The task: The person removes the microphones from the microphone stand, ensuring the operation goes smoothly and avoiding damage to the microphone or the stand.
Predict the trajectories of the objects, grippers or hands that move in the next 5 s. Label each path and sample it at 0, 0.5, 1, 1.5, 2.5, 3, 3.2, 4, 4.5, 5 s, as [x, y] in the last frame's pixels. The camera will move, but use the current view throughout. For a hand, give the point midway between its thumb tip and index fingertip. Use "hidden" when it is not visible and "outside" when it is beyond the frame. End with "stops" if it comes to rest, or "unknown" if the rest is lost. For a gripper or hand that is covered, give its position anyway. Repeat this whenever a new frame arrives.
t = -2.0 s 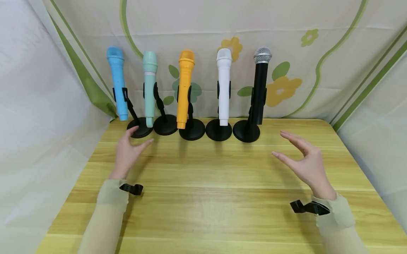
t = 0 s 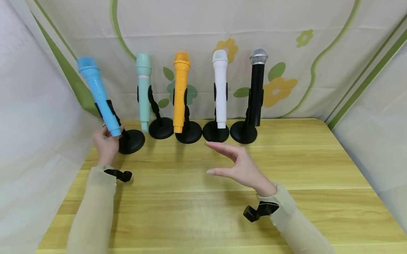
blue microphone: [99, 97] [93, 110] [101, 123] [131, 132] [190, 139] [215, 140] [222, 139] [231, 140] stops
black microphone stand: [123, 131] [119, 142] [131, 154] [152, 163] [196, 169] [215, 171] [221, 170] [224, 171] stops
left hand: [118, 125] [115, 137] [126, 152] [149, 160] [192, 166] [211, 167] [219, 166] [225, 165] stops
right hand: [208, 158] [208, 157] [208, 159] [209, 160] [219, 161] [228, 155] [233, 150] [232, 136] stops

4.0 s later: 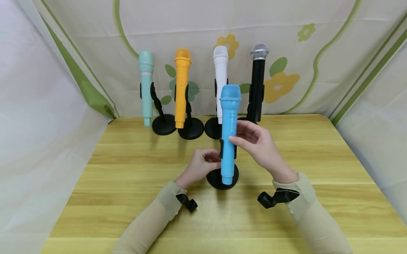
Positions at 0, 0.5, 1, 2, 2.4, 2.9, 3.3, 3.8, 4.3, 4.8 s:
blue microphone: [229, 135] [229, 134] [229, 134] [229, 135] [229, 135] [230, 135] [230, 135] [230, 135] [230, 133] [232, 127]
right hand: [231, 131] [230, 130] [231, 129] [230, 128] [231, 127] [232, 128] [231, 132] [229, 132] [229, 129] [232, 119]

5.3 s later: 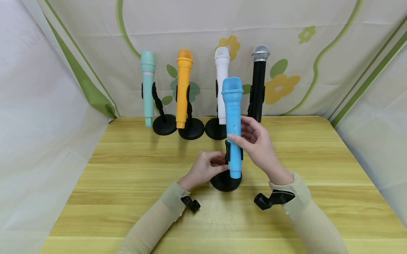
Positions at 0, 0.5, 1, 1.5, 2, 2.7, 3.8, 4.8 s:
blue microphone: [234, 128] [234, 128] [233, 127] [232, 126] [231, 122] [233, 122] [235, 120] [235, 115]

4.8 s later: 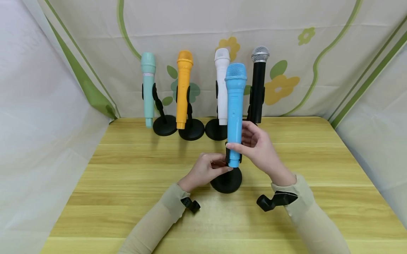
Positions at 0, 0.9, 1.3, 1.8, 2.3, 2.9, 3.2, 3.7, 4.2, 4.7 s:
blue microphone: [235, 116] [234, 111] [235, 108] [235, 104] [246, 94] [269, 95] [285, 94] [300, 101] [307, 107] [310, 125]
right hand: [231, 134] [231, 128] [232, 123] [234, 116] [244, 105] [269, 107] [282, 109] [297, 114] [310, 117] [316, 131]

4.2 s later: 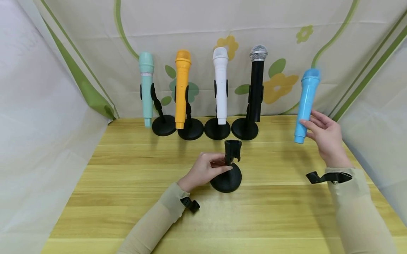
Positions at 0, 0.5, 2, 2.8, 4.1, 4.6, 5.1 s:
blue microphone: [306, 106] [309, 124] [316, 136] stops
right hand: [308, 115] [315, 129] [325, 141] [326, 142] [309, 124] [292, 122] [271, 128]

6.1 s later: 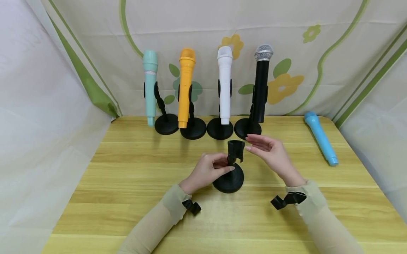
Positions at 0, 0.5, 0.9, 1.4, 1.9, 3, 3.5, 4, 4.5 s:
black microphone stand: [231, 167] [224, 165] [204, 160] [167, 152] [133, 138] [123, 118] stops
left hand: [235, 166] [226, 164] [206, 156] [166, 149] [130, 133] [115, 112] [108, 104] [121, 111] [148, 116]
right hand: [249, 141] [241, 150] [241, 152] [238, 154] [238, 155] [239, 157] stops

